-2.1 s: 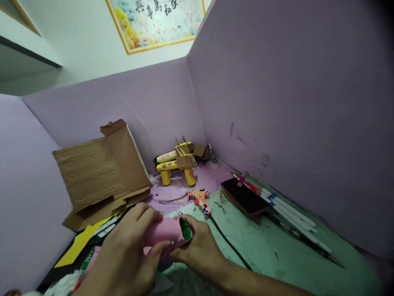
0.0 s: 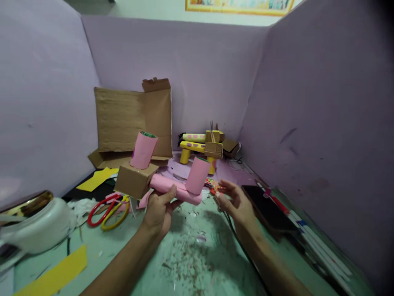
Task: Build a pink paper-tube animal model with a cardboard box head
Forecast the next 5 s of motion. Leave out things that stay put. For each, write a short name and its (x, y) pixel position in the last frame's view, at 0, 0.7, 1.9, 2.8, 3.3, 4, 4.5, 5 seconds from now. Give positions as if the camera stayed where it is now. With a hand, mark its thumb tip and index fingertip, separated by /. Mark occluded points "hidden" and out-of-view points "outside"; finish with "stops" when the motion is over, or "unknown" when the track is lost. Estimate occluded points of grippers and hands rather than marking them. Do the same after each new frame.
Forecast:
pink paper-tube animal with cardboard box head: (161, 181) (147, 177) (149, 182) (149, 182) (148, 182) (149, 180) (163, 182) (164, 183)
colorful patterned hot glue gun: (215, 189) (218, 184) (200, 212) (201, 213) (202, 211) (217, 181) (217, 193) (217, 193)
left hand: (178, 184)/(173, 182) (163, 177)/(159, 172) (168, 179)/(165, 178) (168, 181)/(168, 180) (168, 181)/(166, 180) (166, 182)/(161, 181) (174, 187)/(171, 181) (177, 188)/(177, 186)
right hand: (219, 193)/(220, 183) (217, 191)/(222, 197) (209, 218)/(197, 198) (214, 216)/(199, 201) (216, 218)/(200, 199) (215, 190)/(217, 190) (213, 181)/(216, 167) (193, 198)/(193, 170)

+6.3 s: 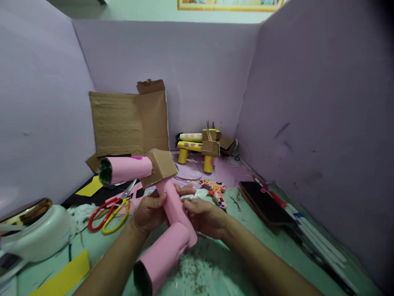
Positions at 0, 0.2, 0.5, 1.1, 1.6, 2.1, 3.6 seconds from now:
pink paper-tube animal with cardboard box head: (167, 193) (178, 191) (206, 162) (195, 175) (194, 181) stops
left hand: (169, 196)/(178, 190) (175, 194)/(184, 191) (168, 193)/(175, 180) (187, 209)/(180, 193) (186, 209)/(180, 196) (185, 210)/(179, 198) (171, 219)/(171, 194)
right hand: (185, 204)/(180, 212) (190, 209)/(180, 210) (198, 186)/(200, 176) (188, 195)/(193, 182) (191, 193)/(190, 181) (190, 197)/(190, 188) (185, 184)/(197, 172)

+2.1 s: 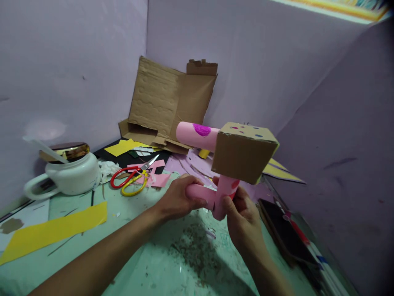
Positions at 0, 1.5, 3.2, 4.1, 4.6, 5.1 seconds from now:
pink paper-tube animal with cardboard box head: (228, 181) (228, 180) (213, 198) (229, 207) (227, 207) (212, 200)
left hand: (211, 203)/(205, 189) (195, 206)/(196, 182) (180, 214)/(185, 196) (178, 215)/(178, 207) (179, 196)/(183, 174) (181, 193)/(183, 181)
right hand: (223, 193)/(221, 184) (227, 179)/(238, 171) (237, 233)/(242, 197) (196, 205)/(181, 181) (198, 206)/(185, 172) (321, 286)/(341, 276)

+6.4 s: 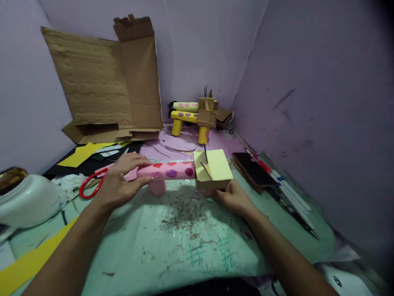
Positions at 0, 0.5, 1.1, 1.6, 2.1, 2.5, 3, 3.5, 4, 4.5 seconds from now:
pink paper-tube animal with cardboard box head: (187, 170) (186, 170) (186, 170) (186, 171) (186, 171) (186, 171) (186, 171) (187, 171) (188, 165) (201, 126)
left hand: (154, 177)/(152, 165) (155, 177)/(152, 166) (155, 178)/(152, 166) (154, 178)/(152, 166) (156, 178)/(153, 163) (159, 178)/(158, 164) (157, 175)/(159, 165) (157, 176)/(158, 166) (151, 172)/(139, 139) (156, 169)/(144, 151)
right hand: (206, 192)/(204, 181) (206, 191)/(204, 180) (206, 191)/(203, 180) (206, 191)/(203, 178) (206, 191)/(203, 178) (206, 191)/(202, 177) (205, 191)/(202, 176) (206, 191)/(202, 176) (207, 187)/(205, 176) (214, 153)/(214, 145)

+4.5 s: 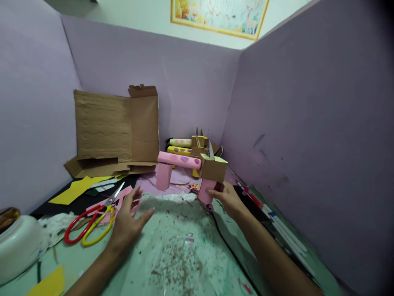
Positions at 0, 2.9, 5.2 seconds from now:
pink paper-tube animal with cardboard box head: (194, 164) hidden (267, 150)
right hand: (206, 190)/(206, 181) (296, 173)/(302, 175) (256, 179)/(260, 174)

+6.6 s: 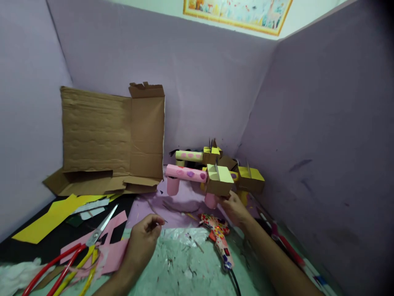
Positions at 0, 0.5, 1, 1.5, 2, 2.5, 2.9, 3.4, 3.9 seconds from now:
pink paper-tube animal with cardboard box head: (200, 176) (195, 178) (195, 179) (195, 181) (195, 182) (196, 181) (214, 171) (230, 175) (205, 195)
left hand: (163, 226)/(163, 224) (166, 208)/(165, 198) (168, 201)/(170, 190) (166, 199)/(163, 188) (166, 199)/(162, 187) (168, 200)/(164, 187) (172, 214)/(171, 201) (125, 234)/(124, 249) (103, 235)/(101, 254)
right hand: (214, 197)/(214, 190) (213, 200)/(212, 191) (210, 200)/(210, 192) (211, 202)/(211, 188) (211, 203)/(210, 191) (208, 203)/(208, 196) (222, 198)/(222, 191) (229, 208)/(219, 201) (205, 225)/(196, 220)

